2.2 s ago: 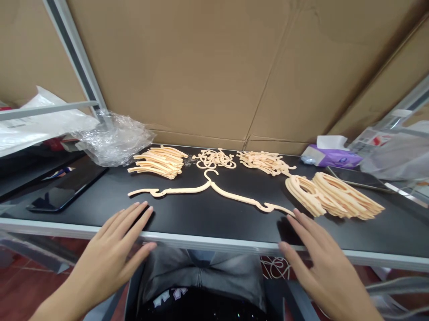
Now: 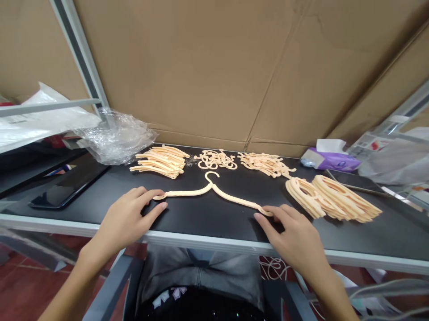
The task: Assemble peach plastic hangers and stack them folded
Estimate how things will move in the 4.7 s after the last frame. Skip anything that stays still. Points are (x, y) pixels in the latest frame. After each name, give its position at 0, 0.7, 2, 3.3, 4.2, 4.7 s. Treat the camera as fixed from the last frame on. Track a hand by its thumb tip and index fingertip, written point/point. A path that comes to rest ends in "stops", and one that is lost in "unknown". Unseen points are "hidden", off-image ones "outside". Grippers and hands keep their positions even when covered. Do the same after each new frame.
peach folding plastic hanger: (212, 189) (209, 192) (206, 200) (210, 209) (214, 214) (215, 211)
left hand: (166, 203)/(164, 196) (170, 202)/(161, 202) (169, 208)/(174, 205) (169, 206)/(178, 201) (208, 224)/(210, 200) (216, 220)/(220, 203)
right hand: (257, 215)/(262, 210) (258, 214)/(263, 213) (253, 218)/(258, 213) (260, 221)/(247, 216) (244, 217)/(229, 214) (245, 221)/(230, 217)

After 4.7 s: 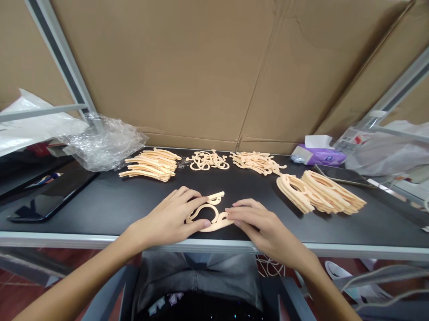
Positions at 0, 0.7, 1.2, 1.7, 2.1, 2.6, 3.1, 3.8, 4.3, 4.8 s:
peach folding plastic hanger: (208, 213) (210, 212) (210, 214) (214, 217) (216, 221) (233, 211) (323, 189) (309, 188) (306, 187) hidden
left hand: (208, 222)/(212, 205) (209, 224)/(216, 212) (209, 230)/(217, 212) (209, 231)/(215, 208) (205, 233)/(218, 210) (208, 230)/(216, 201) stops
right hand: (237, 221)/(223, 218) (237, 221)/(223, 221) (237, 224)/(223, 221) (235, 226)/(226, 210) (232, 237)/(226, 205) (247, 228)/(250, 202) (320, 196)/(335, 185) (306, 196)/(324, 189) (305, 197)/(324, 189) (256, 177)/(257, 173)

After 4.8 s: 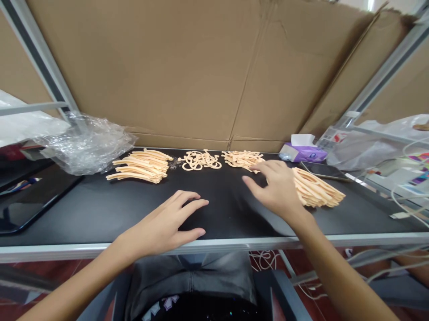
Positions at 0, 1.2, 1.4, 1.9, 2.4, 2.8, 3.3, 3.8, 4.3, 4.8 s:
peach plastic hanger hook: hidden (217, 165) (218, 168) (205, 191) (200, 194) (200, 194) (199, 194) (198, 184) stops
peach curved hanger arm: hidden hidden hidden hidden hidden (129, 177) (140, 187) (199, 212) (200, 205) (210, 198)
left hand: (201, 230)/(208, 204) (188, 188)/(193, 182) (192, 189)/(196, 181) (200, 199)/(201, 197) (145, 181)/(157, 175) (131, 180)/(132, 176) (139, 185)/(138, 190) (189, 218)/(199, 214) (197, 187)/(193, 188) (192, 189)/(192, 189)
right hand: (247, 176)/(248, 172) (225, 164)/(224, 170) (225, 163)/(225, 171) (211, 177)/(212, 184) (205, 190)/(207, 190) (206, 189)/(208, 190) (206, 190)/(207, 191) (207, 182)/(201, 181) (199, 201)/(200, 200) (203, 202)/(196, 199)

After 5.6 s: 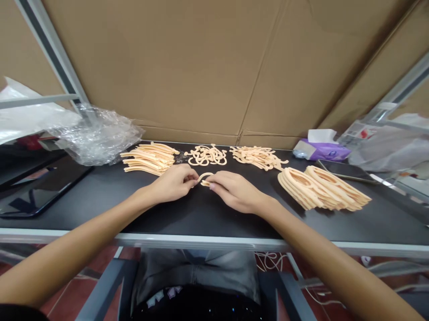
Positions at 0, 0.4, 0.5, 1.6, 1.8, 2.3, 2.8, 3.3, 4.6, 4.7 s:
peach plastic hanger hook: (204, 175) (205, 169) (202, 173) (210, 169) (206, 178) (203, 191) (207, 195) (206, 183) (213, 173) (213, 173)
peach curved hanger arm: (216, 186) (219, 187) (220, 186) (221, 187) (221, 187) (223, 189) (222, 189) (227, 189) (233, 197) (233, 197)
left hand: (195, 181)/(198, 184) (201, 182)/(201, 185) (201, 185)/(201, 186) (204, 183)/(205, 183) (204, 183)/(206, 185) (205, 186)/(206, 187) (205, 186)/(207, 187) (204, 182)/(205, 183) (209, 183)/(207, 189) (208, 183)/(206, 189)
right hand: (212, 186)/(204, 186) (212, 184)/(211, 191) (213, 183)/(211, 188) (214, 185)/(213, 193) (214, 185)/(217, 194) (214, 186)/(214, 194) (213, 187)/(213, 194) (215, 185)/(215, 193) (215, 186)/(221, 198) (215, 186)/(221, 198)

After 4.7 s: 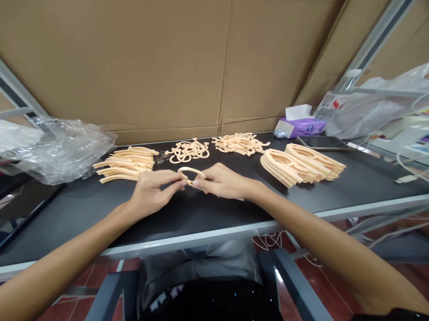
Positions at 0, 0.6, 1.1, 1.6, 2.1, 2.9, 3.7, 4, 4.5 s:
peach plastic hanger hook: (190, 170) (181, 194) (179, 198) (182, 205) (190, 208) (185, 206) (187, 199) (177, 187) (165, 157)
peach curved hanger arm: (214, 191) (213, 187) (211, 186) (210, 189) (212, 190) (212, 191) (219, 194) (219, 193) (211, 179)
left hand: (186, 182)/(186, 187) (186, 186)/(187, 185) (181, 188)/(189, 184) (181, 191)/(187, 191) (182, 193)/(187, 194) (183, 192)/(188, 192) (178, 189)/(191, 190) (189, 191)/(193, 189) (185, 178)/(185, 174)
right hand: (194, 183)/(203, 194) (195, 182)/(197, 191) (196, 183)/(197, 189) (196, 187)/(204, 192) (197, 188)/(206, 192) (201, 188)/(204, 193) (197, 187)/(204, 194) (195, 187)/(198, 196) (205, 141)/(206, 158)

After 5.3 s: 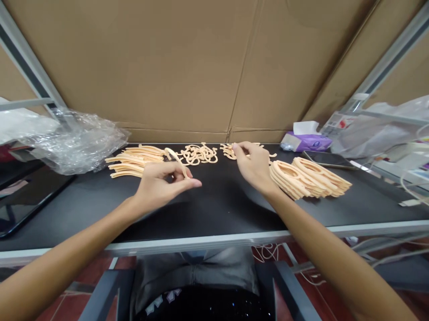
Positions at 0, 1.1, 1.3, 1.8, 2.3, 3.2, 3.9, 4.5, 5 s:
peach plastic hanger hook: (174, 158) (199, 217) (199, 216) (195, 215) (193, 205) (189, 172) (185, 194) (182, 183) (195, 213)
peach curved hanger arm: (176, 177) (166, 204) (165, 204) (170, 195) (174, 193) (179, 183) (183, 187) stops
peach curved hanger arm: hidden (132, 174) (129, 177) (206, 179) (212, 183) (227, 191) (221, 195) (225, 192) (225, 192)
left hand: (200, 181)/(184, 185) (204, 211)/(197, 211) (206, 211)/(197, 211) (199, 205)/(203, 206) (201, 200)/(204, 200) (198, 186)/(197, 186) (202, 193)/(202, 195) (198, 189)/(197, 186) (197, 191)/(198, 190)
right hand: (235, 146)/(230, 153) (145, 175)/(146, 176) (147, 167)/(148, 172) (223, 173)/(221, 176) (204, 187)/(197, 185) (209, 187)/(206, 191) (210, 191)/(213, 200) (212, 188)/(215, 196) (211, 188)/(214, 196)

